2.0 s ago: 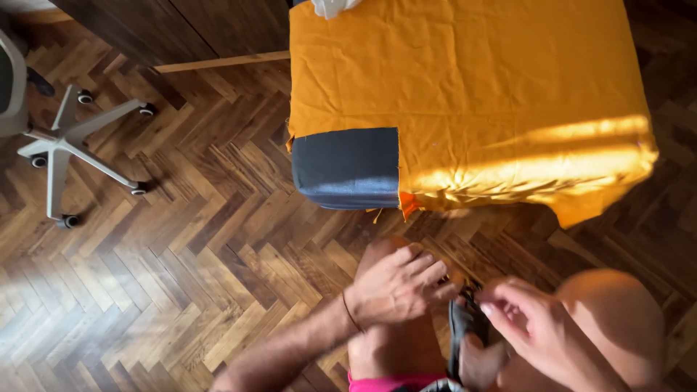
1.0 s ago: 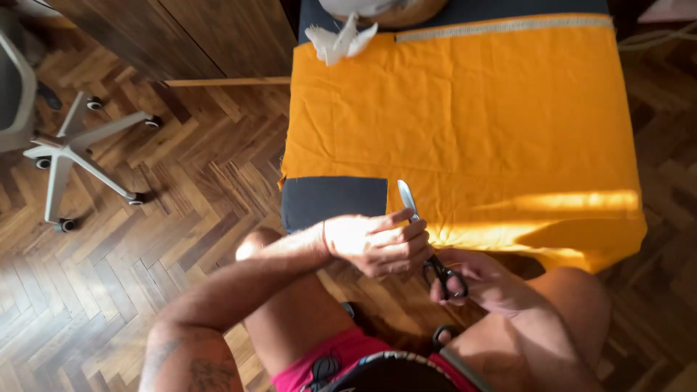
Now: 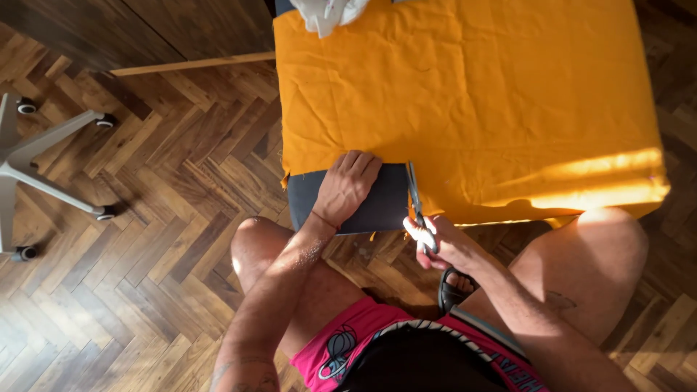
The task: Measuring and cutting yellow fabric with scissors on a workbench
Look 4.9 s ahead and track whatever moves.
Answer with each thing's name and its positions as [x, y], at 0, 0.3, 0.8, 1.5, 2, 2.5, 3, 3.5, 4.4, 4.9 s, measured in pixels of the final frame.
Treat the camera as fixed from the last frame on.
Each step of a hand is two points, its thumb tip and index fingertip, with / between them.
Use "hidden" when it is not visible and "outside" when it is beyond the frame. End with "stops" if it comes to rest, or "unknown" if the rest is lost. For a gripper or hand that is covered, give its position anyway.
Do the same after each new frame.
black-handled scissors: [417, 207] [415, 201] [411, 198] [410, 196] [409, 189] [408, 179] [407, 173] [405, 160] [403, 147] [402, 140]
left hand: [377, 168]/[378, 162] [376, 169]/[377, 164] [377, 169]/[375, 164] [399, 173]/[395, 163] [399, 175]/[396, 164] [396, 173]/[395, 164] stops
right hand: [406, 218]/[419, 256] [401, 215]/[410, 234] [396, 209]/[405, 228] [395, 206]/[404, 227] [392, 197]/[402, 220] [388, 190]/[399, 216] [390, 183]/[404, 212] [398, 170]/[396, 195] [383, 152]/[404, 179] [382, 143]/[398, 169]

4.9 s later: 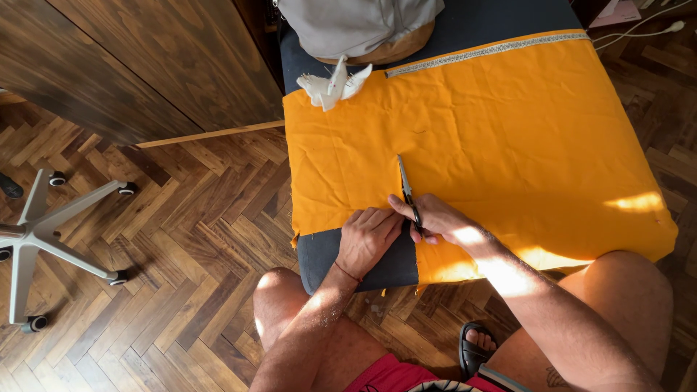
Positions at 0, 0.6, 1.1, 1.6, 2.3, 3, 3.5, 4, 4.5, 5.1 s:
black-handled scissors: [407, 194] [403, 180] [400, 172] [399, 164] [398, 157] [396, 143] [394, 137] [392, 130] [391, 123] [391, 117]
right hand: [388, 198]/[405, 221] [384, 178]/[400, 205] [381, 170]/[398, 196] [380, 163]/[397, 188] [377, 155]/[395, 178] [375, 138]/[392, 165] [373, 133]/[391, 158] [370, 126]/[390, 151] [368, 119]/[389, 143] [367, 113]/[387, 137]

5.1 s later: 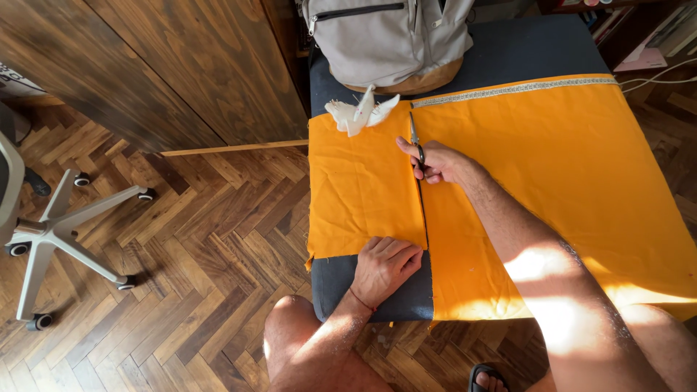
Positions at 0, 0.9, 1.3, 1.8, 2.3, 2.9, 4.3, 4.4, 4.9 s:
black-handled scissors: [416, 143] [416, 134] [417, 136] [420, 134] [427, 135] [417, 127] stops
left hand: [419, 248]/[416, 255] [419, 251]/[416, 258] [418, 250]/[416, 256] [396, 241]/[395, 243] [360, 228]/[362, 227] [368, 231]/[372, 231] [378, 238]/[379, 240] [375, 239]/[376, 240] [370, 237]/[372, 238]
right hand: [393, 137]/[411, 162] [393, 128]/[410, 152] [398, 129]/[412, 155] [408, 127]/[416, 156] [426, 127]/[425, 164] [405, 121]/[413, 150] [391, 129]/[407, 148] [394, 122]/[408, 146] [395, 125]/[407, 147]

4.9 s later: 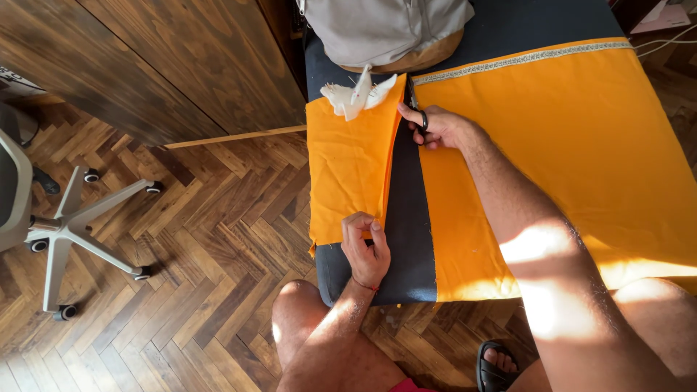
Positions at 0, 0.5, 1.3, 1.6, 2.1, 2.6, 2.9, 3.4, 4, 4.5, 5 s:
black-handled scissors: [416, 109] [435, 116] [476, 131] [480, 130] [479, 131] [483, 129] [489, 147] [547, 136] outside outside outside
small yellow fabric piece: [351, 166] [345, 162] [349, 154] [341, 152] [337, 160] [343, 153] [476, 220] stops
blue padded workbench: [488, 125] [488, 125] [488, 125] [488, 125] [488, 125] [488, 125] [488, 125] [488, 125] [488, 125] [488, 125] [512, 181]
left hand: [372, 220]/[374, 221] [334, 222]/[338, 221] [424, 120]/[431, 107] [396, 93]/[390, 81] [394, 79]/[389, 85] [413, 109]/[409, 90] [447, 225]/[442, 192] [435, 279]/[429, 235] [448, 303]/[425, 244] [412, 284]/[400, 254] [342, 255]/[332, 270]
right hand: [394, 103]/[409, 126] [421, 113]/[426, 142] [447, 142]/[452, 156] [455, 140]/[457, 153] [457, 140]/[457, 154] [459, 138]/[455, 155] [467, 139]/[456, 156] [512, 120]/[510, 124] outside outside outside

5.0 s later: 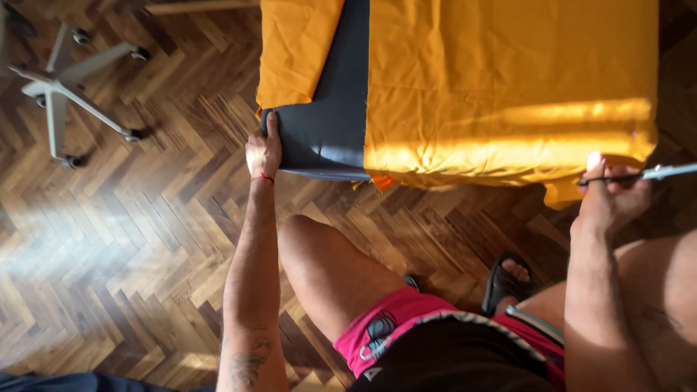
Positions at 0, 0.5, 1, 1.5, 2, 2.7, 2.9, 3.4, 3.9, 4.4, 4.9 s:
black-handled scissors: [645, 175] outside outside outside [493, 172] [489, 160] stops
gray backpack: outside outside outside outside outside outside outside [238, 107] [282, 102] stops
measuring tape: outside outside outside outside outside outside outside outside [674, 64] [539, 196] [519, 114]
blue padded workbench: [457, 60] [517, 53] [536, 47] [532, 17] stops
left hand: [273, 111]/[274, 133] [356, 177]/[357, 186] [416, 210]/[408, 227] [413, 202]/[392, 226] outside outside outside [256, 152]/[236, 143] [382, 112]/[402, 94] [441, 44]/[440, 62] outside
right hand: [606, 158]/[622, 171] outside outside outside [477, 210]/[505, 184] outside outside outside [510, 168]/[492, 177] [597, 300]/[600, 294] [573, 223]/[552, 227]

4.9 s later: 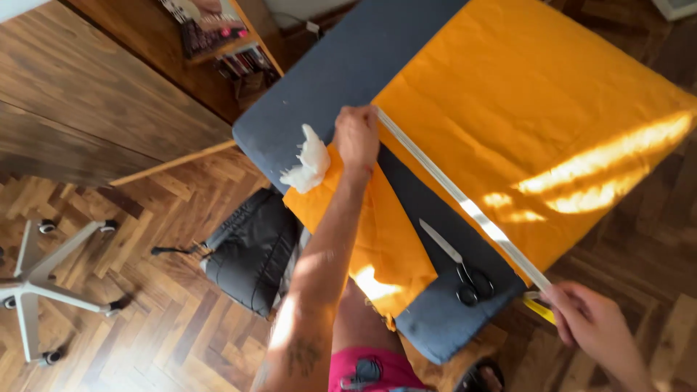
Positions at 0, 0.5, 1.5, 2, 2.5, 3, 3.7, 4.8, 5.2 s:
black-handled scissors: [460, 264] [460, 264] [460, 264] [460, 264] [458, 252] [468, 294] [505, 301] [505, 292] [502, 287]
measuring tape: [463, 201] [459, 197] [467, 192] [462, 190] [450, 184] [459, 184] [460, 182] stops
left hand: [371, 110]/[374, 115] [356, 113]/[357, 111] [365, 107]/[362, 101] [366, 108]/[362, 101] [366, 108]/[364, 102] [372, 106]/[369, 99] [374, 101]/[373, 95] stops
right hand: [549, 293]/[534, 299] [543, 272]/[548, 289] [535, 275]/[531, 283] [544, 282]/[545, 270] [460, 284]/[474, 272] [459, 336]/[462, 336] [495, 305]/[465, 332] [489, 291]/[464, 322] [484, 284]/[460, 313]

